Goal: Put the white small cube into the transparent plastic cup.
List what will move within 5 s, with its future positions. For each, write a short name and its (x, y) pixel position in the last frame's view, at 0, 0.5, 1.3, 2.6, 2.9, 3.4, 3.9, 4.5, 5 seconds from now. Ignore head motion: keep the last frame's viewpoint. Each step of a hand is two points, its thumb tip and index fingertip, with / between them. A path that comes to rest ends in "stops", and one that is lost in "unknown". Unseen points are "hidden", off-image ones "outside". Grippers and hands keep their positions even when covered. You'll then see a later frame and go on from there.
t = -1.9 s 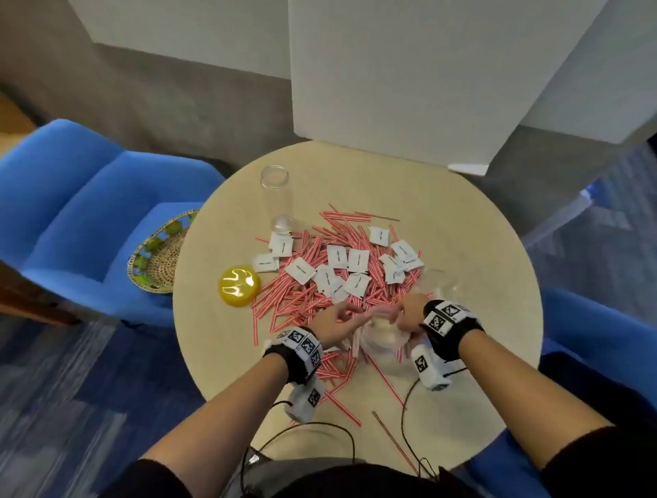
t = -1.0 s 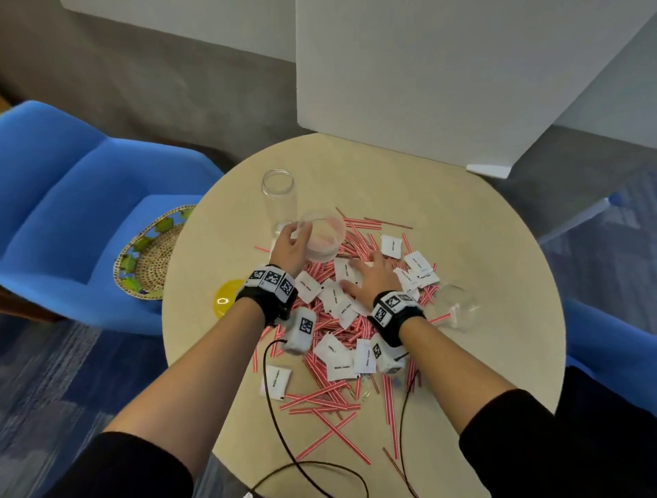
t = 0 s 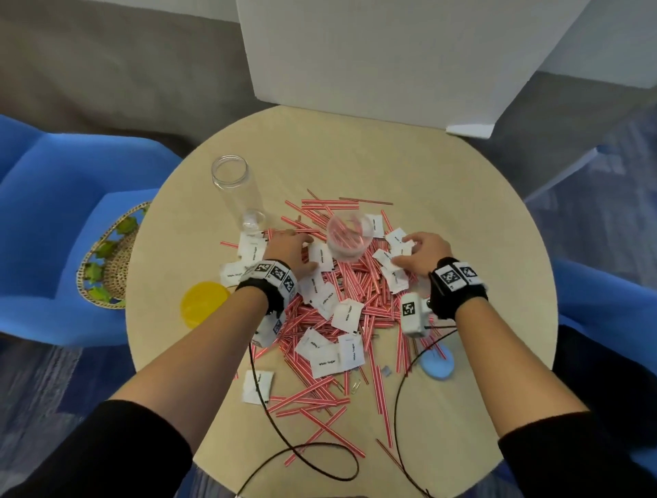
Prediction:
white sugar packet: (320, 256) (296, 247) (312, 282) (328, 209) (339, 213) hidden hidden hidden hidden
white sugar packet: (401, 249) (396, 259) (361, 311) (351, 226) (354, 234) hidden hidden hidden hidden
white sugar packet: (374, 225) (374, 225) (374, 225) (374, 225) (374, 225) (372, 220) (374, 221) (345, 234) hidden
left hand: (318, 262)/(310, 239) (288, 235)/(289, 239) (318, 297)/(317, 270) (332, 209)/(326, 193) (336, 205)/(339, 197) (358, 221)/(355, 222) (365, 212)/(342, 226) (309, 233)/(299, 226) (318, 281)/(310, 261)
right hand: (392, 262)/(403, 241) (387, 264)/(398, 259) (354, 323)/(358, 305) (358, 226)/(356, 217) (369, 226)/(359, 223) (377, 221)/(373, 205) (367, 227)/(370, 219) (386, 239)/(396, 238) (388, 240)/(395, 228)

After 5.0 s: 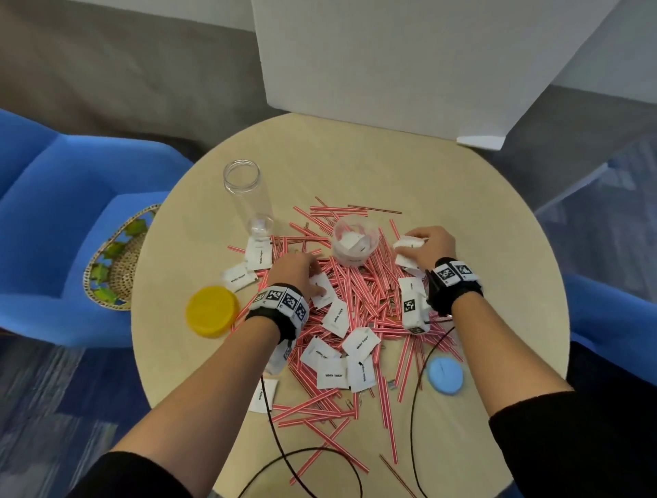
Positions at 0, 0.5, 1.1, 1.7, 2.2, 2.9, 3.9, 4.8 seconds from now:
white sugar packet: (298, 291) (298, 291) (303, 281) (309, 271) (317, 232) (352, 247) hidden hidden
white sugar packet: (322, 291) (326, 282) (318, 278) (310, 273) (315, 229) (356, 242) hidden hidden
white sugar packet: (337, 318) (337, 318) (340, 322) (311, 275) (316, 232) (354, 246) hidden hidden
white sugar packet: (360, 343) (360, 343) (360, 343) (360, 343) (360, 343) (360, 343) (371, 350) (363, 383)
white sugar packet: (409, 242) (413, 286) (407, 289) (353, 236) hidden hidden hidden hidden
white sugar packet: (408, 260) (408, 260) (408, 260) hidden hidden (414, 263) (352, 246) hidden
white sugar packet: hidden (415, 302) (406, 300) (353, 240) hidden hidden hidden hidden
white sugar packet: (318, 353) (318, 353) (318, 353) (318, 353) (318, 353) (318, 353) (318, 353) (332, 358)
left hand: (325, 289)/(317, 269) (322, 270)/(317, 271) (344, 327)/(336, 304) (313, 271)/(308, 261) (318, 222)/(312, 222) (358, 243)/(353, 228) (317, 343)/(309, 313) (323, 373)/(324, 365)
right hand: (397, 250)/(404, 238) (404, 295)/(418, 279) (407, 290)/(412, 282) (366, 227)/(358, 222) (358, 242)/(359, 246) (413, 268)/(418, 245) (371, 356)/(371, 336) (360, 380)/(365, 378)

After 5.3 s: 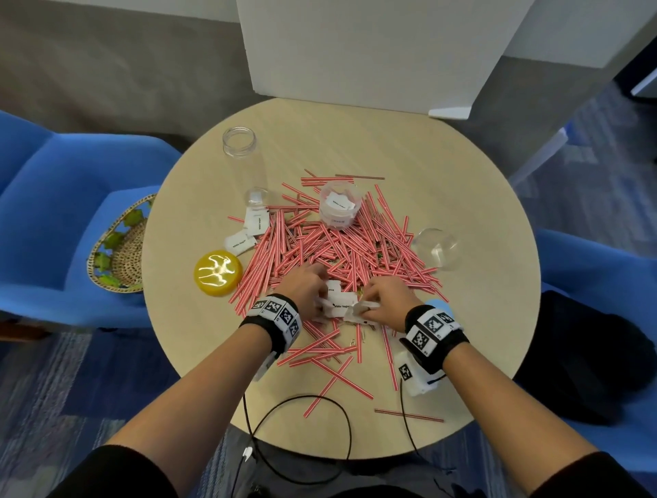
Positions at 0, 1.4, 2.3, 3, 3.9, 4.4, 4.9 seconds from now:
white sugar packet: (239, 241) (239, 241) (239, 241) (239, 241) (239, 236) (231, 230) (230, 220)
white sugar packet: (361, 310) (339, 188) hidden hidden hidden hidden hidden
white sugar packet: (337, 296) (315, 225) (328, 191) (342, 206) hidden hidden hidden
white sugar packet: (338, 309) (338, 309) (338, 309) (341, 297) (259, 221) stops
white sugar packet: (359, 315) (340, 197) hidden hidden hidden hidden hidden
left hand: (328, 311)/(325, 300) (319, 222)/(308, 211) (335, 181)/(327, 175) (339, 192)/(326, 205) (249, 249)/(233, 235) (237, 238)/(230, 231) (237, 224)/(231, 226)
right hand: (359, 312)/(363, 312) (348, 193)/(344, 180) (359, 192)/(358, 192) (342, 295)/(341, 285) (254, 223)/(262, 223) (249, 232)/(254, 223) (251, 221)/(264, 225)

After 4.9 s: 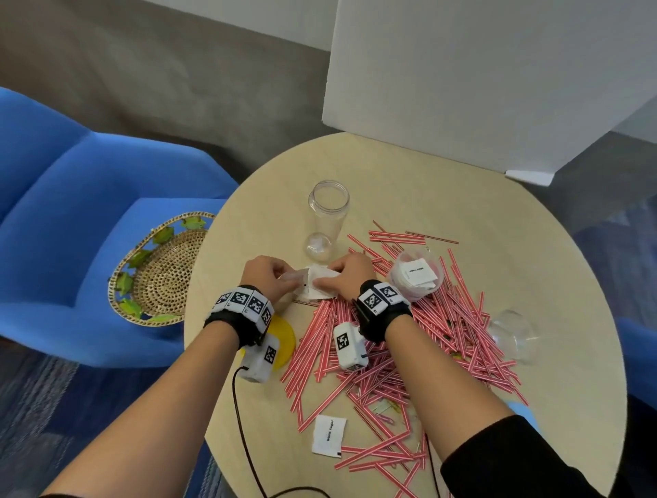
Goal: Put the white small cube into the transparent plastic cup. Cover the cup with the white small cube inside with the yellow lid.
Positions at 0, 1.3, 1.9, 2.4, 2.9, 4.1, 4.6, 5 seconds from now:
white sugar packet: (320, 282) (405, 334) (432, 316) (423, 259) (420, 262) hidden hidden hidden
white sugar packet: (294, 277) (361, 428) (410, 383) (401, 289) (415, 255) hidden hidden hidden
white sugar packet: (328, 435) (360, 434) (399, 384) (384, 295) (401, 260) hidden hidden hidden
white sugar packet: (322, 279) (407, 335) (434, 316) (429, 260) (425, 261) hidden hidden hidden
left hand: (301, 283)/(294, 284) (367, 437)/(355, 415) (423, 389)/(399, 381) (411, 286)/(378, 288) (418, 250)/(405, 237) (417, 274)/(412, 258) (416, 264)/(402, 251) (396, 272)/(397, 260)
right hand: (317, 281)/(331, 288) (412, 332)/(410, 319) (438, 306)/(443, 303) (428, 251)/(436, 245) (429, 275)/(424, 249) (423, 280)/(421, 255) (419, 273)/(420, 262) (416, 277)/(420, 251)

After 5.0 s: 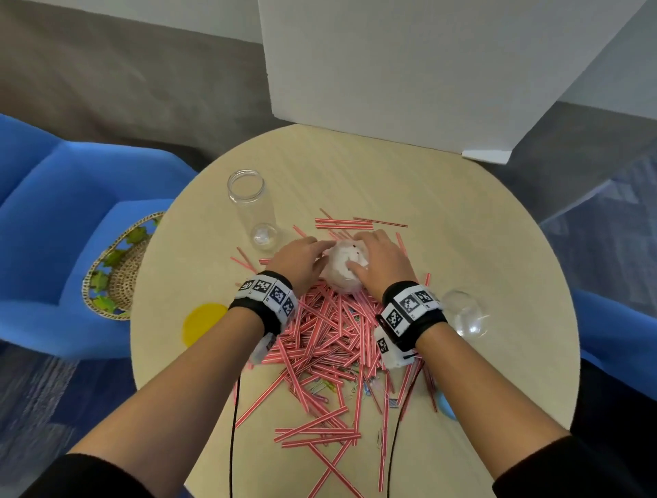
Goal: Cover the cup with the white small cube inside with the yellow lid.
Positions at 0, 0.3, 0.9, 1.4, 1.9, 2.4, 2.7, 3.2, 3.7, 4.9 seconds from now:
transparent plastic cup: (345, 266) (343, 262) (346, 263) (352, 269) (338, 257) (347, 247) (348, 250) (340, 281) (350, 307) (361, 313)
yellow lid: (203, 323) (203, 323) (297, 258) (351, 260) (344, 250) (367, 238) (370, 249) (365, 277) (375, 310) (385, 315)
left hand: (326, 255)/(332, 243) (245, 311)/(242, 286) (315, 277)/(302, 239) (359, 253)/(347, 235) (318, 246)/(322, 228) (363, 275)/(350, 228) (361, 283)/(348, 229) (352, 315)/(336, 263) (357, 342)/(345, 286) (370, 346)/(358, 290)
right hand: (349, 259)/(354, 234) (348, 259)/(348, 225) (353, 263)/(358, 233) (350, 274)/(349, 244) (328, 275)/(347, 245) (355, 264)/(366, 210) (357, 251)/(366, 225) (361, 240)/(377, 271) (363, 320)/(361, 267) (372, 281)/(377, 293)

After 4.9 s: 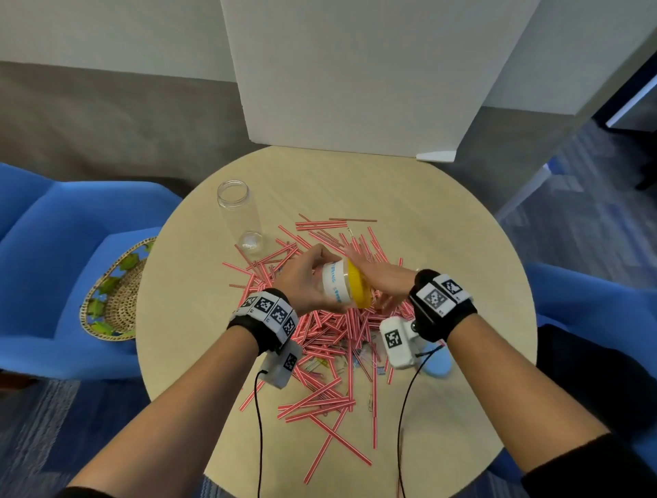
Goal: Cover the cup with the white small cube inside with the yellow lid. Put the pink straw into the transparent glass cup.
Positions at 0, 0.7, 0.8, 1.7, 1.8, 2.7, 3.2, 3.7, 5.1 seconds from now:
transparent plastic cup: (337, 282) (363, 265) (371, 259) (398, 235) (408, 225) (422, 233) stops
yellow lid: (357, 282) (382, 265) (390, 258) (411, 224) (415, 218) (426, 224) stops
pile of pink straws: (328, 318) (328, 318) (328, 318) (328, 318) (328, 318) (316, 310) (327, 306) (330, 296) (333, 300)
left hand: (348, 310)/(333, 266) (374, 287)/(357, 250) (382, 283)/(364, 247) (397, 261)/(384, 226) (382, 269)/(376, 233) (290, 256)/(284, 256) (320, 296)/(296, 267) (330, 283)/(314, 267) (343, 278)/(335, 285)
right hand: (341, 252)/(352, 273) (369, 235)/(381, 268) (380, 223)/(385, 263) (395, 234)/(409, 212) (400, 233)/(418, 207) (344, 267)/(357, 240) (347, 271)/(349, 272) (355, 270)/(355, 269) (361, 267)/(377, 272)

